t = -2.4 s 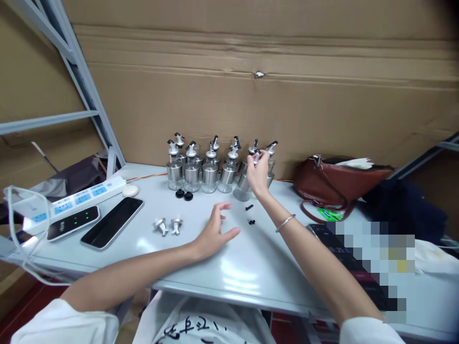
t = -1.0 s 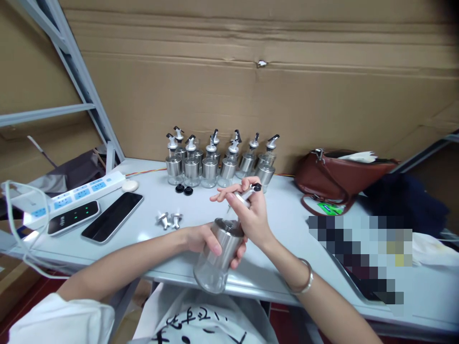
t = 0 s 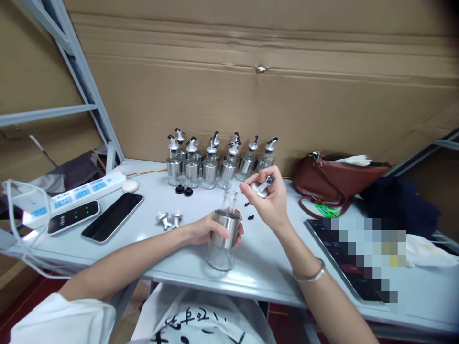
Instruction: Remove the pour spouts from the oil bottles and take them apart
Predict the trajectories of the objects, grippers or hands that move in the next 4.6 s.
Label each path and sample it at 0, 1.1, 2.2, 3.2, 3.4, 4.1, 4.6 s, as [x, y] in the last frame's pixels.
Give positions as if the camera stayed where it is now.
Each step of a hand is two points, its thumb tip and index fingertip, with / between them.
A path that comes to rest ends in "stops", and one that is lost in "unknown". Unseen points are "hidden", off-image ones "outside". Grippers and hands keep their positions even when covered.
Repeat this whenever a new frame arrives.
glass oil bottle with steel sleeve: [224, 235] [244, 180] [247, 176] stops
silver pour spout: [261, 188] [258, 159] [231, 198] [223, 217] [227, 226] [221, 213] [223, 214]
black spout lever: [269, 180] hidden [231, 196] [224, 205] [232, 203] [253, 204] [251, 203]
left hand: [231, 239]/[240, 222] [221, 192]/[228, 202] [236, 220]/[233, 205] [234, 228]/[227, 233] [235, 232]/[228, 232] [240, 220]/[223, 231] [241, 222]/[223, 232]
right hand: [239, 185]/[261, 185] [249, 161]/[254, 155] [224, 197]/[229, 193] [222, 212]/[223, 207] [235, 195]/[234, 211] [259, 201]/[259, 209] [256, 202]/[257, 208]

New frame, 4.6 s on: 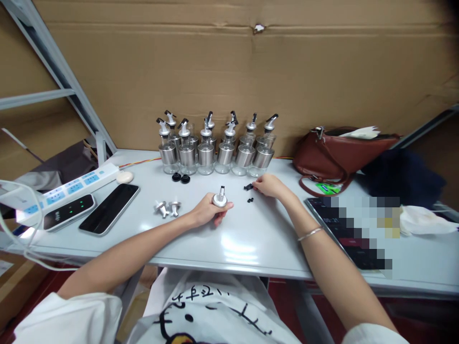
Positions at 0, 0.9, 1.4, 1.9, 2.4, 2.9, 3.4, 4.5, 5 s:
silver pour spout: [220, 199] [224, 202] [224, 197] [215, 189] [214, 188] [214, 189] [216, 190] [217, 191] [220, 196]
small black spout cap: [222, 188] [226, 188] [229, 188] [233, 178] [258, 197] [250, 200] [246, 200] [252, 204] [252, 204]
left hand: [239, 206]/[221, 217] [239, 216]/[216, 219] [234, 201]/[220, 227] [226, 189]/[227, 215] [227, 188]/[227, 210] [228, 189]/[229, 211] [230, 190]/[230, 211] [232, 193]/[231, 213] [236, 207]/[215, 216]
right hand: [255, 185]/[256, 191] [224, 183]/[240, 194] [224, 179]/[238, 192] [234, 179]/[236, 176] [259, 200]/[258, 197] [253, 206]/[248, 201] [249, 206]/[245, 202] [248, 201]/[248, 205] [230, 186]/[234, 195]

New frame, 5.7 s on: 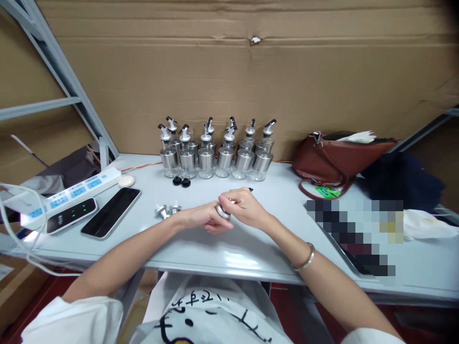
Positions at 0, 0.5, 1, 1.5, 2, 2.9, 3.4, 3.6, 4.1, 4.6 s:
silver pour spout: [224, 210] [221, 193] [219, 203] [221, 207] [223, 198] [230, 198] [223, 186] stops
black ribbed rubber stopper: hidden [216, 194] [213, 203] [215, 206] [217, 199] [225, 201] [215, 185] stops
left hand: [234, 231]/[210, 224] [212, 197]/[211, 204] [227, 219]/[207, 217] [227, 224]/[207, 219] [214, 201]/[212, 207] [219, 204]/[224, 191] [216, 192]/[218, 183] [215, 189]/[216, 182] [214, 186]/[216, 181] [213, 179]/[216, 190]
right hand: [218, 198]/[232, 211] [223, 184]/[234, 197] [219, 190]/[233, 206] [223, 199]/[232, 211] [222, 185]/[236, 200] [228, 182]/[238, 204] [227, 185]/[229, 197] [224, 186]/[222, 188] [227, 186]/[222, 182] [227, 187]/[224, 184]

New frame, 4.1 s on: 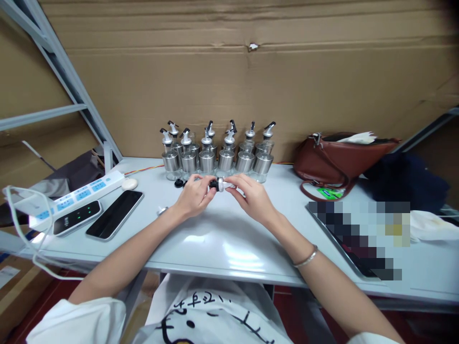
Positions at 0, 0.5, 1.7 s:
silver pour spout: [222, 184] [221, 186] [237, 170]
black ribbed rubber stopper: [214, 184] [214, 186] [182, 155]
left hand: [214, 188]/[216, 183] [214, 182]/[216, 192] [184, 162]/[186, 155]
right hand: [228, 188]/[223, 184] [227, 189]/[224, 186] [241, 170]/[238, 183]

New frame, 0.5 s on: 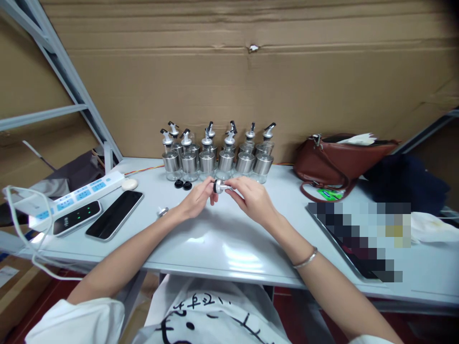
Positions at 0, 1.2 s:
silver pour spout: [221, 186] [237, 171]
black ribbed rubber stopper: [214, 186] [182, 155]
left hand: [214, 182]/[216, 193] [184, 162]/[186, 156]
right hand: [227, 190]/[224, 187] [241, 171]/[238, 184]

